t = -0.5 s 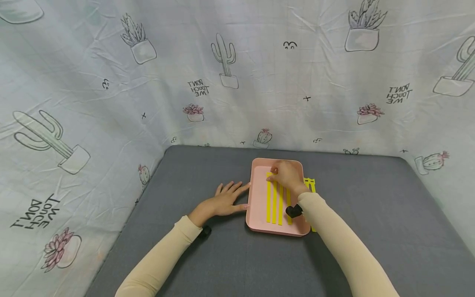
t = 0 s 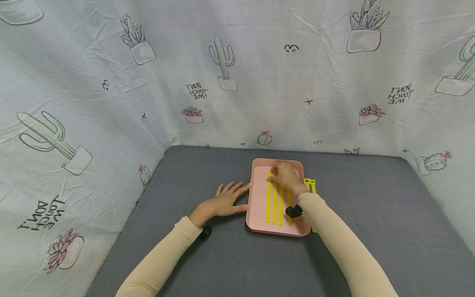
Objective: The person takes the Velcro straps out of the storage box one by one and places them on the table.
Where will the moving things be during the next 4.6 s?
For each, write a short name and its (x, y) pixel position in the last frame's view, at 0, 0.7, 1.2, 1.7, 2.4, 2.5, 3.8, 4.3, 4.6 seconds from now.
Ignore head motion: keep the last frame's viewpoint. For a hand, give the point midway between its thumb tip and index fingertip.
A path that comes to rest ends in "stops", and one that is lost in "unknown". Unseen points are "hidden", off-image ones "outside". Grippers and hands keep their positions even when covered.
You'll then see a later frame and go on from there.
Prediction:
yellow Velcro strap: (269, 198) (268, 195) (272, 199) (269, 195) (267, 178) (266, 177) (286, 186) (304, 183) (319, 182)
right hand: (268, 176) (266, 174) (265, 176) (264, 169) (265, 155) (265, 155) (290, 159) (310, 156) (325, 156)

